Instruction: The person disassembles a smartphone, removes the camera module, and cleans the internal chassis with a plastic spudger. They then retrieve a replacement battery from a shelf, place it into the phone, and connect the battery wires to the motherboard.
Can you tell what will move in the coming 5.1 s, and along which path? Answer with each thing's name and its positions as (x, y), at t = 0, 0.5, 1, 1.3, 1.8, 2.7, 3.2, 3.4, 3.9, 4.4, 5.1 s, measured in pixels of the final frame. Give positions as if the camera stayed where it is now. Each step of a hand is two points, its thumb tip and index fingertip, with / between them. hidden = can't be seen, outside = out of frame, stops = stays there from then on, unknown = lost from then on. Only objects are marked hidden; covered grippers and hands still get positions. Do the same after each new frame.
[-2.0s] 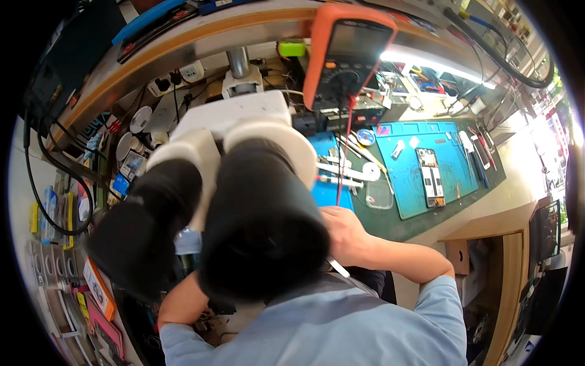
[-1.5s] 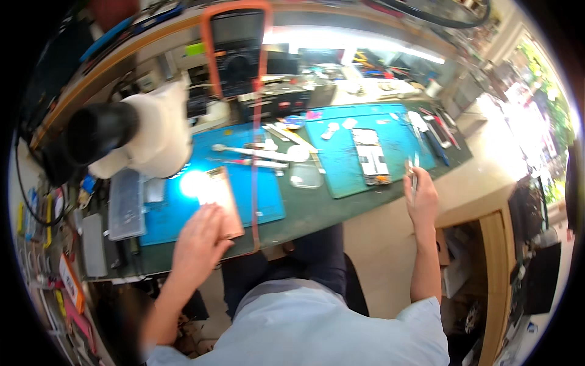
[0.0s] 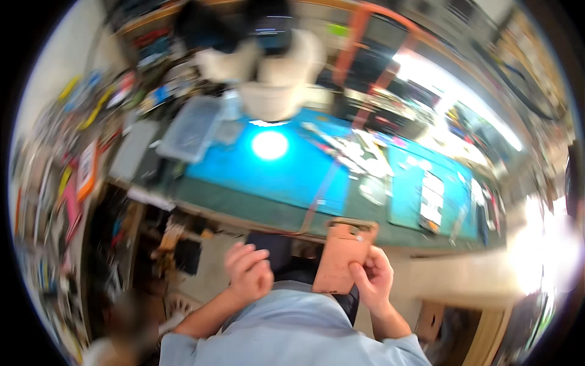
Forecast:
copper-backed phone screen panel: (344, 256) (441, 240) (463, 220) (458, 224) (429, 217) (377, 175) stops
clear plastic hinged parts box: (191, 129) (191, 129) (200, 124) (200, 151) (264, 184) (265, 186) (262, 191) (264, 189) (268, 185) (257, 189) (259, 235)
opened smartphone chassis: (431, 201) (431, 201) (431, 201) (431, 201) (431, 201) (431, 201) (431, 201) (431, 201) (431, 201) (431, 201) (445, 208)
black motherboard cover with orange flex antenna: hidden hidden hidden hidden hidden (256, 188) (256, 188) (256, 188) (256, 188) (260, 206) (268, 254)
left hand: (263, 265)/(266, 264) (188, 146)/(167, 126) (208, 154)/(181, 118) (185, 188)/(170, 142) (223, 217)/(232, 160) (238, 224)/(233, 162) (240, 222)/(220, 155) (214, 170)/(218, 151) (216, 162)/(217, 152) (200, 163)/(207, 166) (187, 217)/(193, 217)
right hand: (353, 265)/(356, 249) (455, 243)/(460, 233) (472, 222)/(474, 218) (467, 230)/(472, 225) (448, 218)/(445, 206) (302, 216)/(297, 194) (295, 184)/(300, 169) (304, 164)/(311, 148) (317, 181)/(318, 171) (391, 213)/(400, 201) (440, 227)/(455, 204)

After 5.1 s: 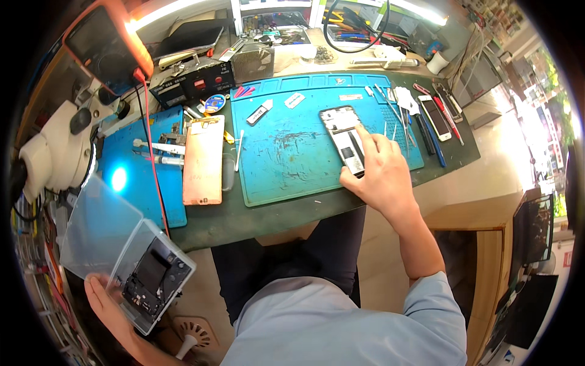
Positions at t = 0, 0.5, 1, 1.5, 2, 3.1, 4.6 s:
silver metal tweezers: (385, 134) (385, 134) (385, 134) (393, 168) (411, 161) stops
clear plastic hinged parts box: (142, 267) (271, 178) (284, 158) (296, 153) stops
opened smartphone chassis: (347, 140) (363, 126) (351, 107) (356, 112) stops
small thin flexible strip: hidden hidden (380, 165) (380, 165) (372, 170) (410, 238) hidden
black motherboard cover with orange flex antenna: (148, 284) (280, 211) (294, 181) (293, 175) stops
left hand: (94, 278)/(101, 274) (188, 169)/(200, 171) (215, 143)/(220, 137) (230, 135)/(216, 114) (204, 142)/(183, 117) (390, 242)/(392, 234) (258, 231)/(259, 230)
right hand: (350, 167)/(363, 127) (358, 149)/(380, 117) (347, 132)/(364, 103) (386, 184)/(394, 176) (373, 160)/(381, 156) (403, 242)/(409, 241) (384, 179)/(382, 179)

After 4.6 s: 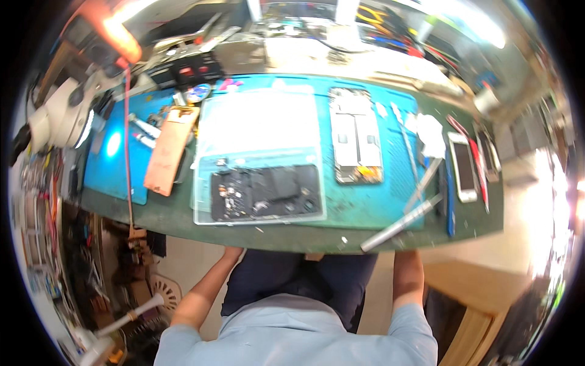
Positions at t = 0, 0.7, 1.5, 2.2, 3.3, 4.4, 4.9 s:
black motherboard cover with orange flex antenna: (247, 193) (247, 193) (247, 193) (234, 198) (248, 133) (244, 138) (249, 144)
left hand: (244, 226)/(244, 225) (244, 235)/(244, 235) (244, 233)/(243, 232) (182, 265)/(175, 267) (220, 136)/(223, 121) (219, 138)/(233, 112) (228, 139)/(239, 121)
right hand: (397, 215)/(395, 213) (406, 253)/(407, 252) (380, 263)/(389, 254) (257, 213)/(237, 169) (260, 127)/(266, 126) (262, 136)/(257, 113) (270, 134)/(267, 120)

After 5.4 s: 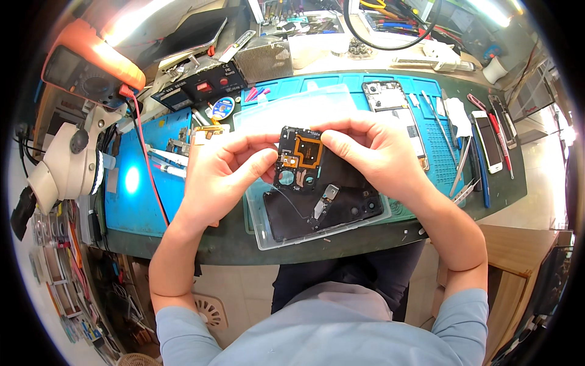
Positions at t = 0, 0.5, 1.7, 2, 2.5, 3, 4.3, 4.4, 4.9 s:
black motherboard cover with orange flex antenna: (300, 160) (297, 162) (291, 185) (293, 196) (302, 168) (302, 161) (296, 170) stops
left hand: (272, 154)/(283, 137) (272, 154)/(281, 136) (275, 157)/(266, 154) (281, 164)/(274, 163) (294, 277)/(288, 278) (287, 215)/(287, 215) (267, 163)/(270, 157) (269, 167)/(269, 160) (266, 164)/(262, 160)
right hand: (325, 140)/(314, 131) (320, 152)/(308, 136) (312, 173)/(296, 162) (311, 184)/(295, 175) (319, 154)/(306, 149) (321, 147)/(310, 141) (316, 167)/(307, 157) stops

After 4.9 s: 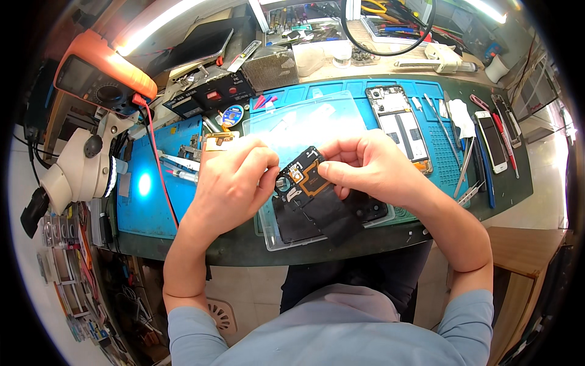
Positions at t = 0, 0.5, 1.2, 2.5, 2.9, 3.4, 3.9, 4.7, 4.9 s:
black motherboard cover with orange flex antenna: (304, 177) (301, 173) (307, 180) (303, 183) (302, 169) (303, 168) (302, 189) (302, 189) (308, 155)
left hand: (275, 168)/(271, 165) (268, 158)/(268, 153) (275, 179)/(278, 174) (262, 179)/(267, 175) (259, 212)/(261, 214) (298, 272)/(300, 268) (275, 159)/(295, 151) (274, 155)/(296, 152) (265, 147)/(297, 152)
right hand: (321, 173)/(312, 162) (321, 168)/(310, 160) (321, 173)/(312, 165) (321, 172)/(312, 164) (324, 161)/(317, 157) (326, 162)/(318, 154) (338, 191)/(325, 187) (332, 192)/(333, 192) (335, 168)/(344, 155)

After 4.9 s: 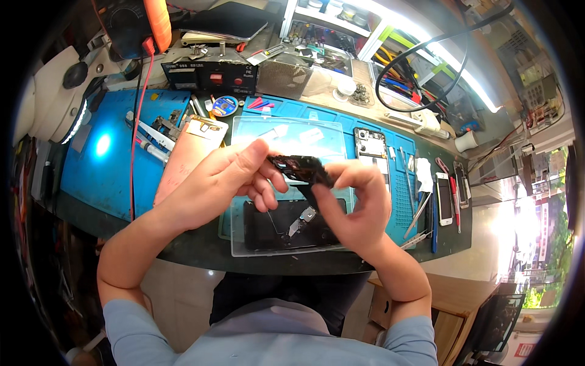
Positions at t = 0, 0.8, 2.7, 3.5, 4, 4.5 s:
black motherboard cover with orange flex antenna: (300, 171) (296, 176) (284, 203) (306, 177) (312, 170) (277, 203)
left hand: (264, 151)/(287, 165) (277, 177)/(288, 171) (254, 184)/(286, 175) (278, 196)/(290, 180) (270, 164)/(284, 146) (271, 225)/(283, 192)
right hand: (318, 190)/(334, 182) (313, 180)/(312, 157) (316, 212)/(311, 201) (311, 193)/(301, 178) (320, 181)/(306, 172) (291, 210)/(290, 207)

